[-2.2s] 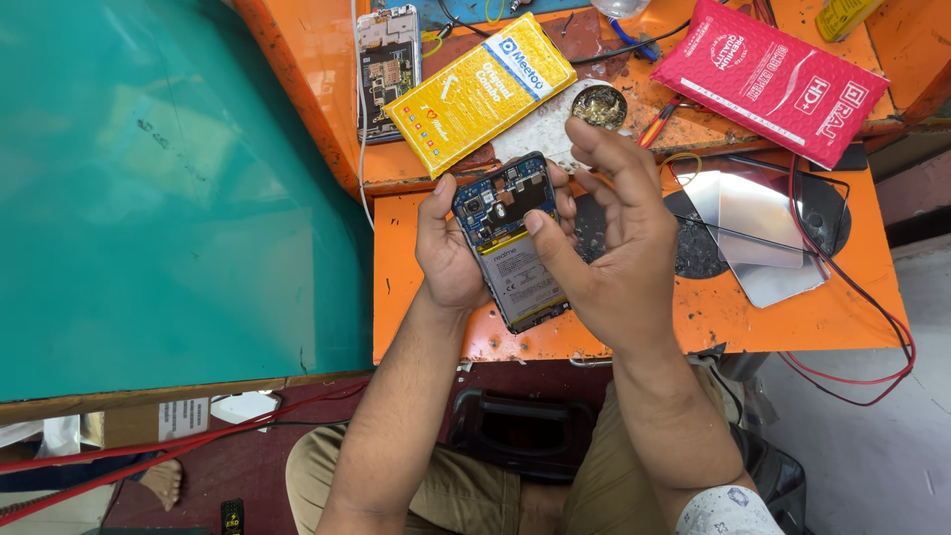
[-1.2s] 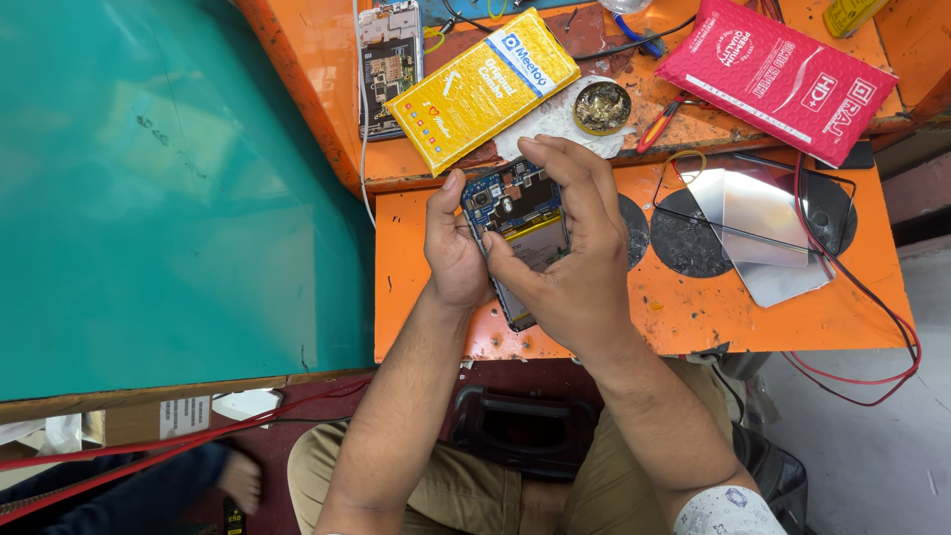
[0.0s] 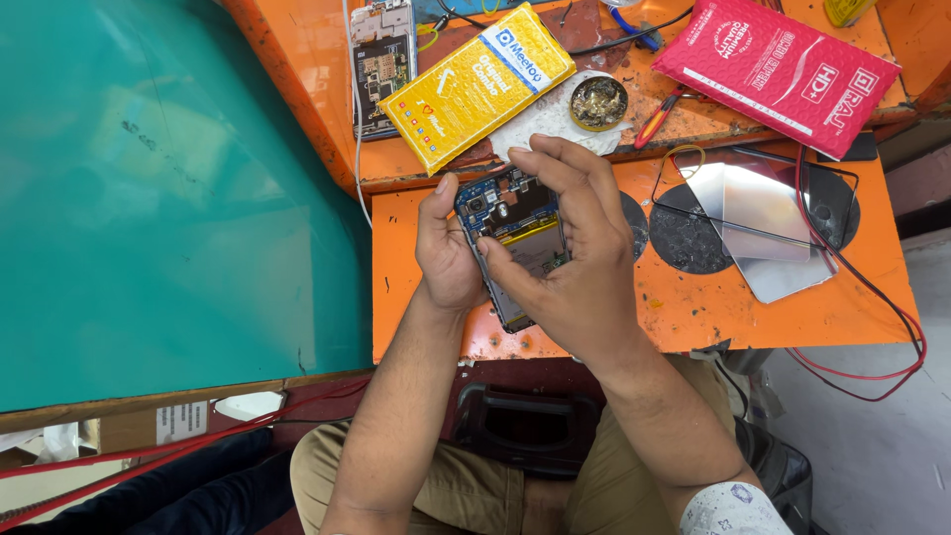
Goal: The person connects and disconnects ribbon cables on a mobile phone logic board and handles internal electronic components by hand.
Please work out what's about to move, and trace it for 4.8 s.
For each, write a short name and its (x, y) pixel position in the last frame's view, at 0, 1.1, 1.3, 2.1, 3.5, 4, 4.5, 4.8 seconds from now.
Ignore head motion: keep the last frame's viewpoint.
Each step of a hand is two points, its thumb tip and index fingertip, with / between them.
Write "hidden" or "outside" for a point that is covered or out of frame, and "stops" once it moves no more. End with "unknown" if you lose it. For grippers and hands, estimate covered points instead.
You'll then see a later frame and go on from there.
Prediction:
left hand: (440, 177)/(511, 167) (437, 162)/(499, 150) (435, 164)/(497, 150) (438, 168)/(498, 156) (444, 163)/(527, 173) (446, 173)/(512, 165) (431, 163)/(557, 190) (417, 163)/(551, 178)
right hand: (487, 244)/(516, 151) (512, 245)/(505, 226) (508, 250)/(503, 239) (512, 255)/(508, 241) (480, 266)/(475, 218) (476, 267)/(471, 218) (590, 173)/(586, 162) (582, 191)/(588, 169)

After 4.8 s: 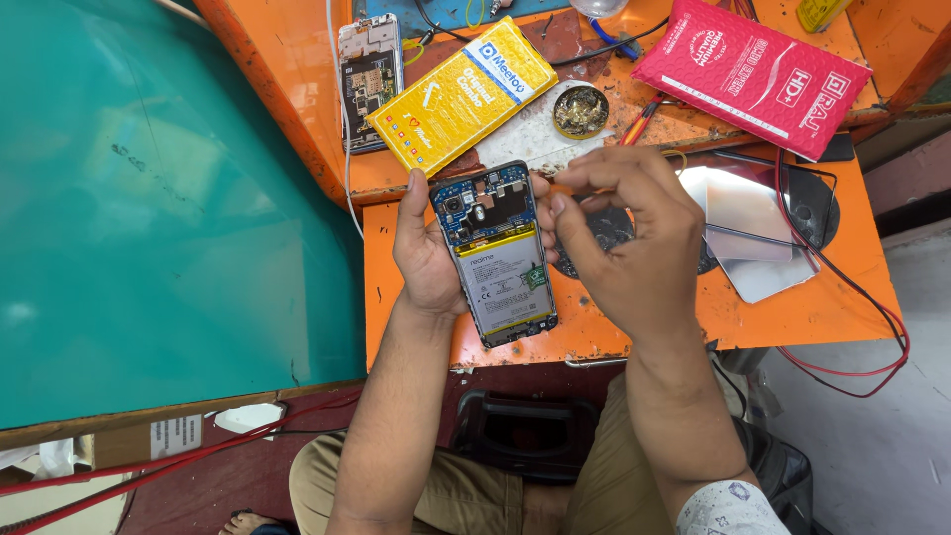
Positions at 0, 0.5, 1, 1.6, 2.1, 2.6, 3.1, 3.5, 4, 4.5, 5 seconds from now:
left hand: (407, 171)/(538, 183) (420, 179)/(536, 185) (425, 179)/(533, 186) (429, 181)/(533, 187) (431, 181)/(523, 183) (430, 182)/(532, 185) (417, 174)/(530, 179) (404, 165)/(513, 174) (425, 164)/(522, 186) (421, 162)/(515, 169) (432, 160)/(511, 159)
right hand: (568, 194)/(573, 173) (551, 206)/(555, 188) (551, 202)/(542, 187) (548, 210)/(548, 197) (540, 205)/(554, 171) (545, 202)/(573, 156) (551, 226)/(560, 204) (582, 206)/(615, 179) (521, 233)/(509, 214) (509, 247)/(497, 215) (524, 260)/(509, 244)

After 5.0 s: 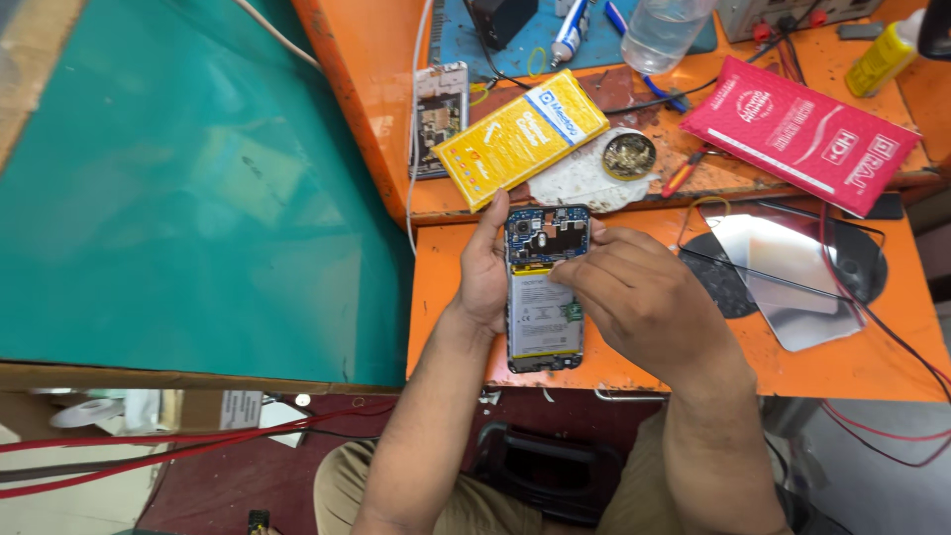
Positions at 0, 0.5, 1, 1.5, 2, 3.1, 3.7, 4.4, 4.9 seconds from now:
blue phone logic board: (547, 235) (554, 238) (563, 247) (564, 249) (564, 249) (564, 248) (561, 244) (545, 225) (545, 226)
left hand: (495, 190)/(568, 195) (499, 192)/(582, 211) (520, 197)/(597, 231) (532, 197)/(599, 243) (530, 197)/(591, 237) (533, 214)/(579, 228) (523, 199)/(575, 215) (496, 188)/(573, 201) (493, 187)/(580, 206)
right hand: (573, 287)/(562, 271) (598, 249)/(604, 238) (591, 279)/(588, 239) (590, 281)/(582, 239) (599, 283)/(595, 258) (600, 275)/(581, 255) (589, 287)/(581, 267) (573, 277)/(582, 253) (577, 266)/(586, 251)

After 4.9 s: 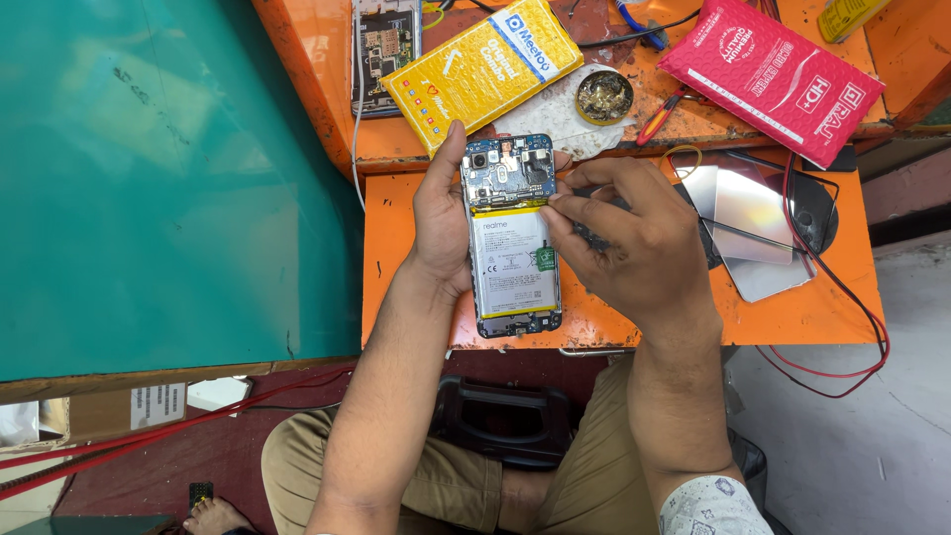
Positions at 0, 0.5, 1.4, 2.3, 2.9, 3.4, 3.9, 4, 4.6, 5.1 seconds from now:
left hand: (449, 125)/(548, 148) (451, 127)/(538, 140) (427, 123)/(540, 141) (425, 127)/(541, 140) (442, 128)/(548, 150) (447, 130)/(544, 141) (448, 129)/(540, 141) (447, 133)/(543, 144) (452, 137)/(508, 128) (459, 144)/(515, 134)
right hand: (546, 216)/(556, 198) (542, 214)/(546, 186) (524, 224)/(533, 191) (539, 210)/(558, 175) (559, 191)/(575, 176) (549, 202)/(556, 196) (543, 212)/(546, 197) (540, 214)/(543, 196) (529, 212)/(545, 162) (530, 218)/(569, 136)

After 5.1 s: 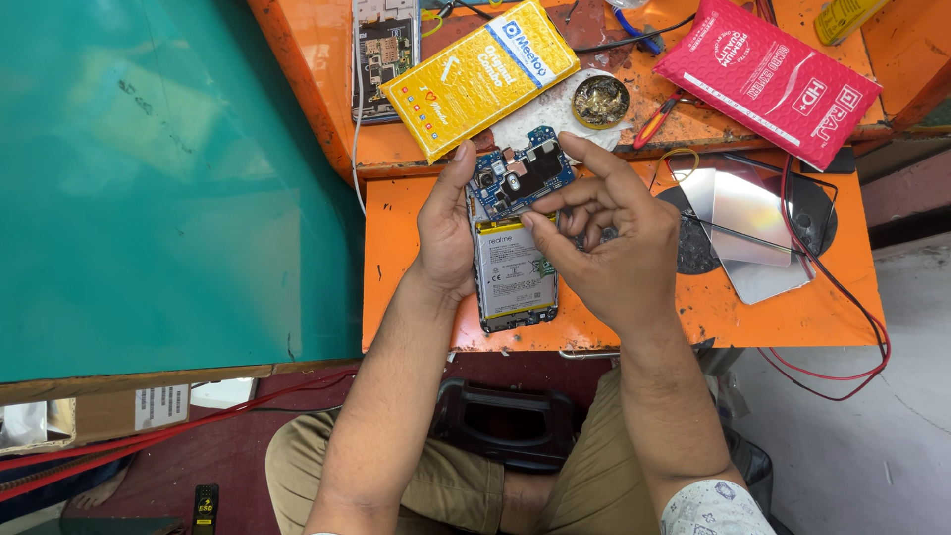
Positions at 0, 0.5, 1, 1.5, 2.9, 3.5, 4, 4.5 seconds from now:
blue phone logic board: (522, 174) (510, 178) (517, 184) (523, 195) (526, 202) (523, 197) (518, 194) (515, 192)
left hand: (458, 148)/(513, 138) (449, 142)/(537, 155) (465, 151)/(529, 147) (477, 153)/(554, 165) (487, 156)/(549, 170) (479, 156)/(559, 171) (505, 204)/(560, 197) (495, 197)/(561, 190)
right hand: (529, 221)/(567, 140) (548, 207)/(564, 159) (556, 212)/(559, 172) (566, 230)/(556, 184) (562, 239)/(556, 205) (559, 222)/(579, 163) (561, 228)/(578, 184) (584, 218)/(584, 196)

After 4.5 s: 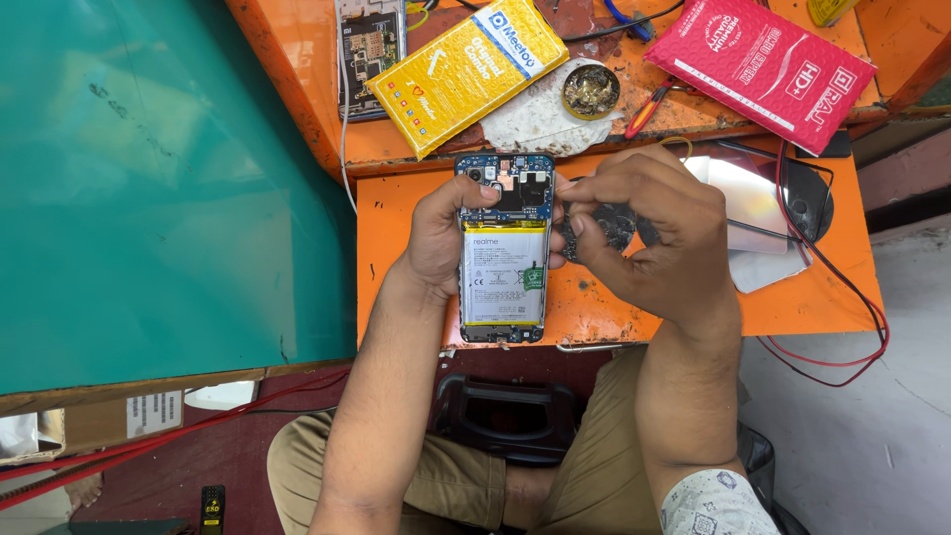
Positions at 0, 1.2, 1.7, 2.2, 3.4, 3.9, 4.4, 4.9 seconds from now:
opened smartphone with silver battery: (504, 250) (502, 245) (503, 248) (504, 245) (505, 250) (502, 242) (497, 236) (495, 231)
blue phone logic board: (505, 187) (497, 177) (497, 175) (497, 180) (496, 181) (485, 169) (480, 168) (475, 164)
left hand: (485, 192)/(552, 184) (480, 186)/(543, 173) (483, 196)/(544, 187) (479, 202)/(532, 186) (488, 227)/(539, 180) (473, 220)/(532, 148) (475, 222)/(529, 149) (473, 219)/(515, 135)
right hand: (574, 212)/(573, 191) (536, 210)/(540, 189) (542, 202)/(550, 182) (532, 212)/(539, 196) (542, 214)/(524, 209) (535, 220)/(509, 196) (529, 240)/(511, 200) (509, 265)/(500, 201)

